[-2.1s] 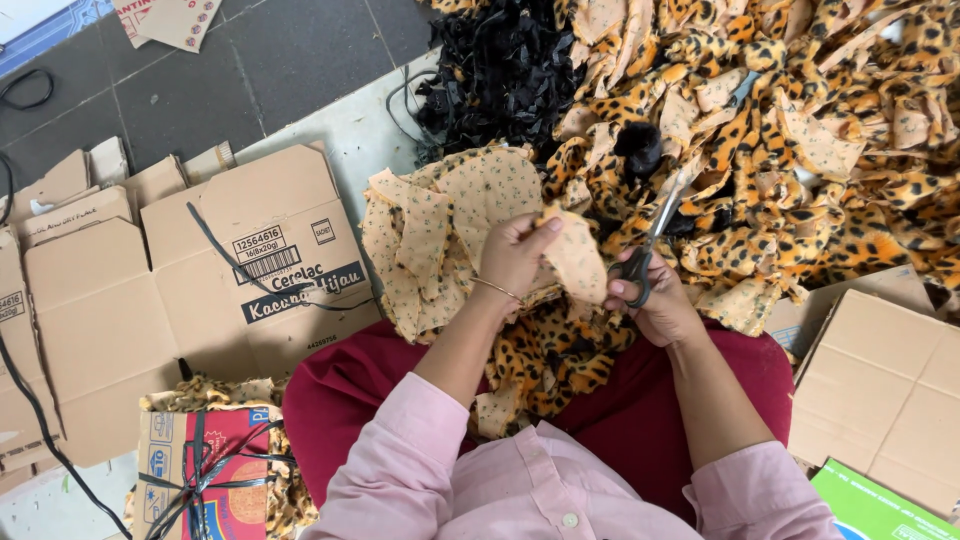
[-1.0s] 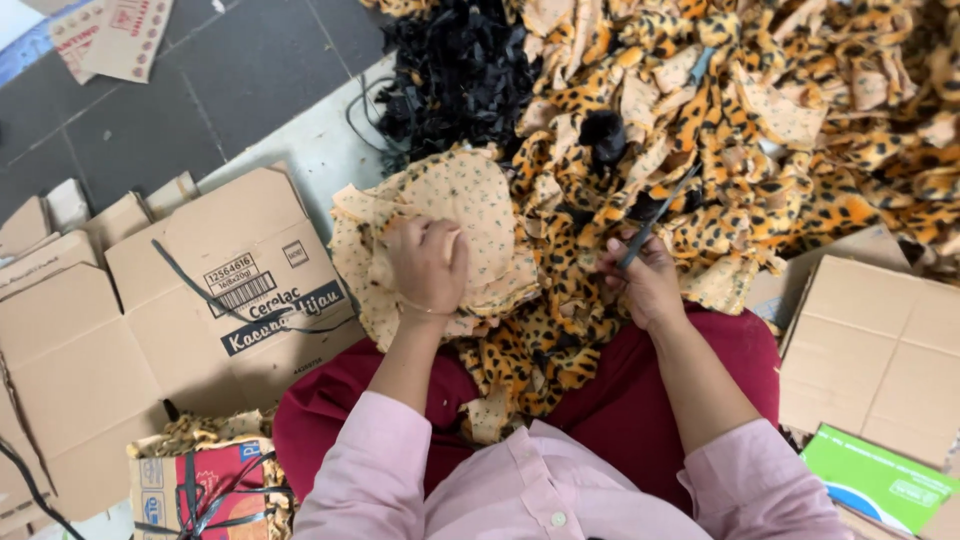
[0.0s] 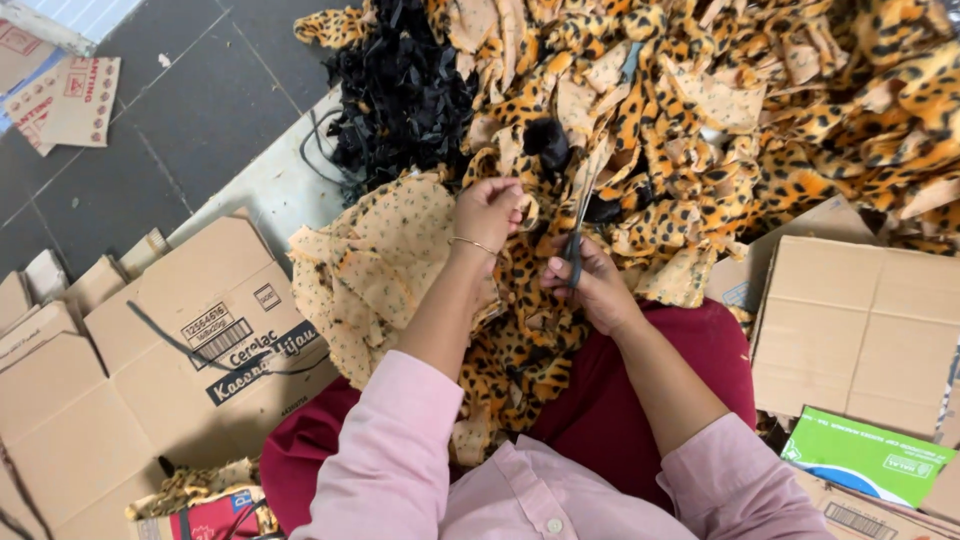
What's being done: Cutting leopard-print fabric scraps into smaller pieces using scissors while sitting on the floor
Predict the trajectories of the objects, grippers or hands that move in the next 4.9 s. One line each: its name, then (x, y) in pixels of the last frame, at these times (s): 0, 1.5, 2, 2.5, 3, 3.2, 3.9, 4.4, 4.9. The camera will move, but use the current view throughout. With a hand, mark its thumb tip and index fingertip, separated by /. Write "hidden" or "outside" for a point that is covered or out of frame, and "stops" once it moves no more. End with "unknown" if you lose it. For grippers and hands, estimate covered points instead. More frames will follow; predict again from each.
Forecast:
black-handled scissors: (576, 234) (596, 224) (554, 237) (538, 249) (529, 259) (520, 270) (548, 240) (619, 217) (589, 219)
small leopard fabric piece: (523, 210) (537, 215) (536, 220) (528, 240) (522, 252) (511, 253) (422, 242) (398, 264) (398, 264)
long leopard fabric strip: (588, 168) (579, 170) (579, 169) (570, 181) (558, 187) (551, 192) (550, 204) (550, 204) (548, 166)
left hand: (519, 189)/(519, 180) (551, 200)/(548, 202) (532, 226)/(536, 210) (522, 237)/(528, 232) (512, 254)/(513, 259) (500, 265)/(502, 269) (415, 259)/(424, 239) (507, 239)/(509, 228) (515, 195)/(519, 188)
right hand: (548, 259)/(553, 243) (573, 246)/(570, 234) (552, 265)/(538, 258) (535, 282)/(529, 269) (525, 297)/(523, 281) (522, 309)/(518, 291) (544, 272)/(536, 260) (601, 227)/(595, 222) (577, 240)/(569, 234)

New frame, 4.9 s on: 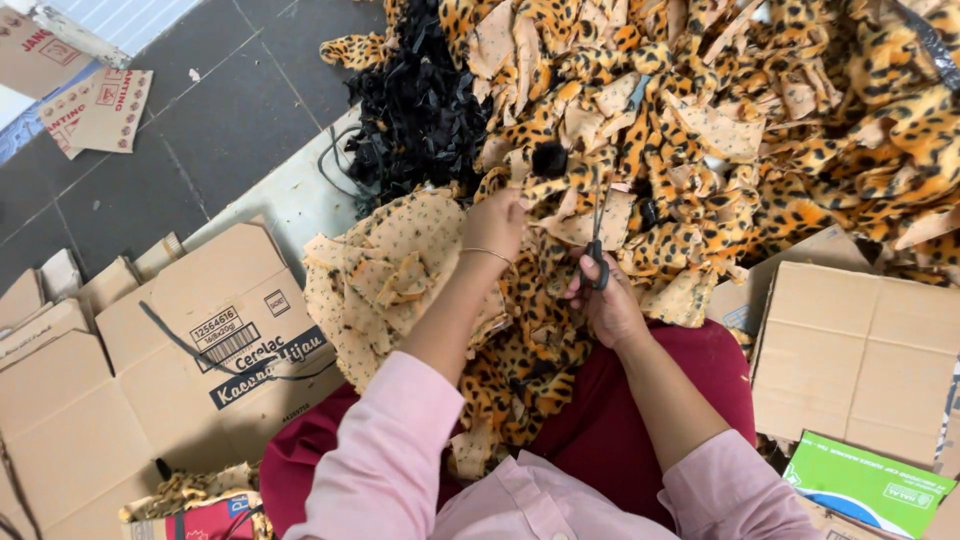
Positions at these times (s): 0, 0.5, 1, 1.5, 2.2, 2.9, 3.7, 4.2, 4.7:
black-handled scissors: (595, 239) (557, 261) (551, 271) (542, 276) (545, 280) (591, 246) (593, 245) (621, 241) (611, 240)
long leopard fabric strip: (558, 186) (552, 213) (574, 223) (576, 222) (579, 221) (573, 229) (573, 229) (573, 229) (575, 202)
short leopard fabric piece: hidden (490, 251) (524, 273) (519, 278) (523, 291) (405, 257) (450, 274) (446, 271) hidden
left hand: (525, 212)/(529, 207) (479, 236)/(476, 244) (537, 251)/(523, 252) (532, 266)/(526, 261) (539, 289)/(534, 276) (384, 203)/(382, 183) (434, 265)/(445, 253) (539, 262)/(536, 251) (543, 219)/(536, 211)
right hand: (584, 257)/(575, 252) (560, 285)/(540, 278) (553, 301)/(541, 293) (543, 311)/(536, 302) (543, 309)/(539, 299) (584, 268)/(570, 262) (584, 265)/(571, 258) (607, 251)/(597, 248) (598, 257)/(588, 252)

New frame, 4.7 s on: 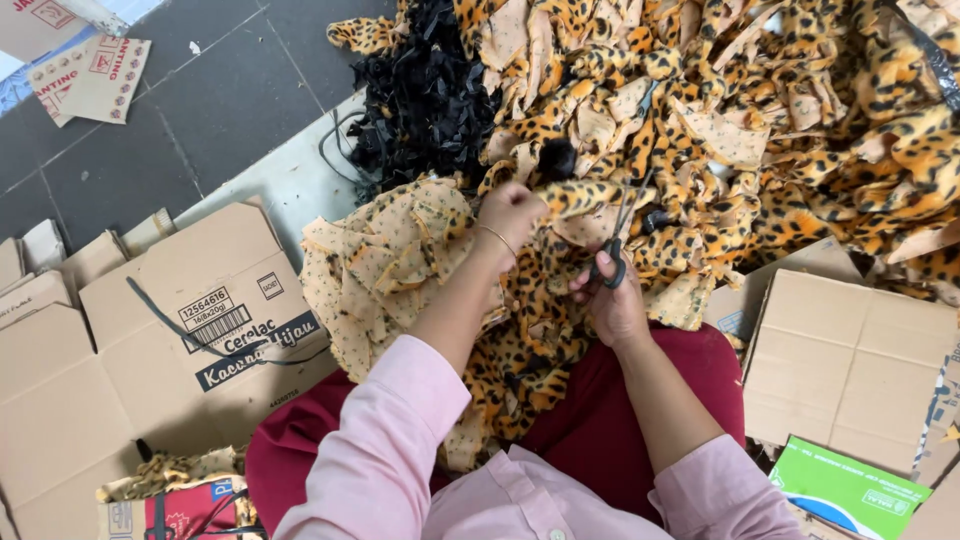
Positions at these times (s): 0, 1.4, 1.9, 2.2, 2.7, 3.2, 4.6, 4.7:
black-handled scissors: (617, 237) (567, 255) (560, 254) (559, 261) (557, 263) (631, 235) (586, 254) (580, 254)
long leopard fabric strip: (582, 197) (599, 218) (596, 222) (594, 224) (598, 230) (581, 217) (592, 171) (603, 183)
left hand: (549, 211)/(543, 204) (554, 229)/(544, 225) (548, 239)/(541, 230) (551, 249)/(541, 241) (556, 272)/(544, 266) (541, 201)/(529, 202) (538, 159)/(535, 149) (544, 176)/(541, 154)
right hand: (602, 253)/(592, 248) (558, 278)/(551, 273) (551, 287)/(547, 280) (548, 292)/(547, 285) (550, 292)/(547, 285) (612, 246)/(604, 239) (580, 277)/(561, 267) (577, 277)/(557, 267)

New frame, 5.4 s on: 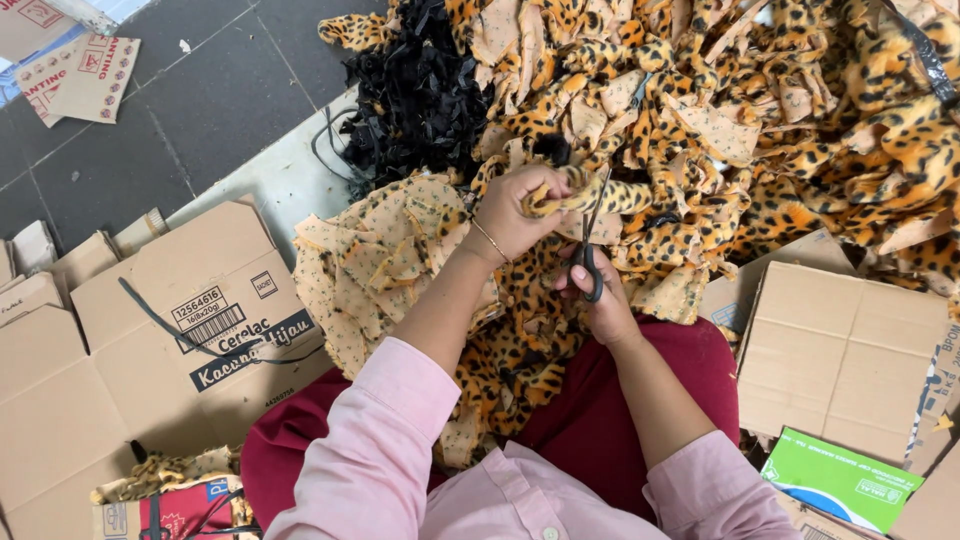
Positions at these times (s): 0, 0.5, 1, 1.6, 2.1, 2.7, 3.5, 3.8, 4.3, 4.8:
black-handled scissors: (585, 245) (583, 247) (577, 252) (570, 252) (568, 254) (569, 251) (603, 236) (550, 277) (536, 282) (536, 293)
long leopard fabric strip: (600, 197) (604, 199) (601, 206) (599, 213) stops
leopard fabric piece with narrow tail: (540, 199) (543, 191) (530, 201) (529, 210) (526, 216) (528, 231) (520, 235) (444, 159) (472, 245) (500, 297)
left hand: (570, 213)/(558, 204) (587, 208)/(563, 190) (574, 220)/(541, 206) (557, 232)/(533, 216) (561, 243)/(535, 221) (550, 268)/(534, 243) (551, 243)/(535, 227) (426, 148)/(438, 158) (474, 242)/(462, 235) (478, 276)/(488, 284)
right hand: (576, 269)/(561, 255) (572, 277)/(558, 256) (563, 280)/(552, 258) (560, 284)/(550, 270) (557, 287)/(549, 273) (558, 282)/(560, 280) (594, 256)/(576, 247) (568, 315)/(536, 305) (552, 321)/(518, 308) (539, 331)/(517, 315)

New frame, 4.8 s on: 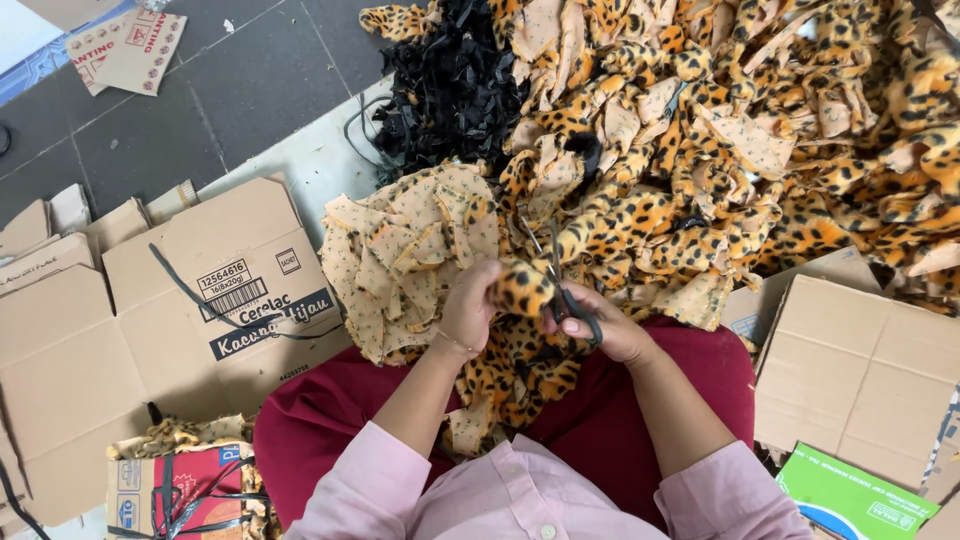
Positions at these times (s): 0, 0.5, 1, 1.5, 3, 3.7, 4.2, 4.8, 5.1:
black-handled scissors: (558, 288) (543, 285) (594, 267) (599, 260) (561, 278) (596, 256) (580, 258) (572, 259) (596, 256)
narrow leopard fabric scrap: hidden hidden hidden hidden hidden (559, 174) (574, 168) (568, 226) (560, 175)
left hand: (501, 268)/(511, 276) (536, 281)/(528, 270) (538, 223)/(538, 208) (563, 229)/(557, 229) (550, 268)/(543, 279) (587, 224)/(570, 221) (544, 185)/(530, 188) (564, 256)/(554, 256) (565, 207)/(547, 196)
right hand: (559, 325)/(537, 309) (539, 328)/(543, 308) (575, 302)/(569, 276) (591, 292)/(576, 274) (548, 309)/(549, 295) (583, 296)/(575, 273) (572, 285)/(564, 277) (552, 294)/(556, 282) (581, 294)/(573, 271)

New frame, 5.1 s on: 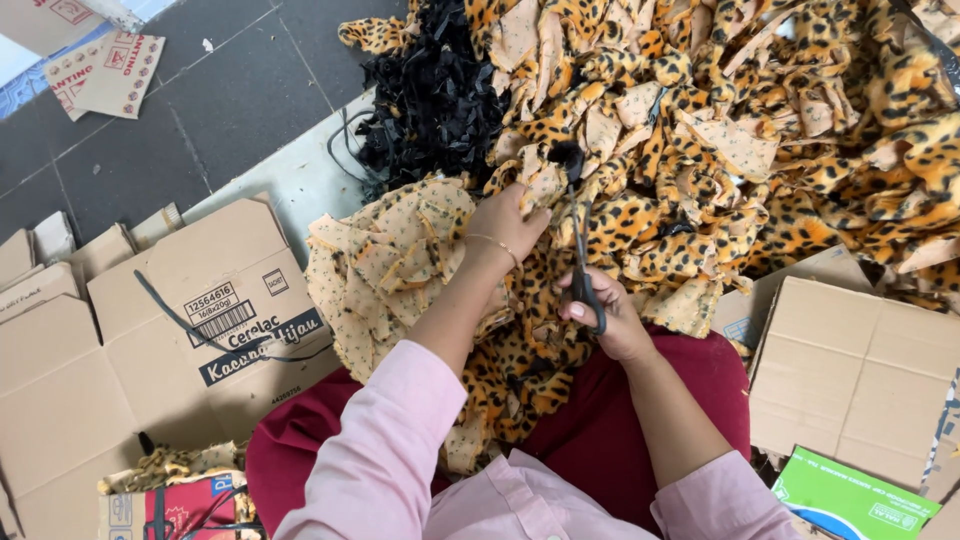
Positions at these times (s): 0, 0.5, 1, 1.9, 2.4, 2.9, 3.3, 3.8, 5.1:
black-handled scissors: (581, 267) (598, 255) (564, 266) stops
narrow leopard fabric scrap: (542, 186) (553, 178) (535, 205) (447, 237) (407, 247) (405, 256) (409, 255) (406, 258) (408, 238)
left hand: (547, 218)/(529, 207) (578, 213)/(566, 211) (548, 231)/(548, 228) (452, 230)/(434, 210) (403, 270)/(381, 253) (386, 282)/(376, 264) (402, 278)/(390, 266) (396, 286)/(379, 267) (378, 190)/(380, 172)
right hand: (566, 306)/(558, 283) (581, 292)/(572, 268) (555, 295)/(548, 287) (561, 289)/(553, 280) (557, 291)/(552, 284) stops

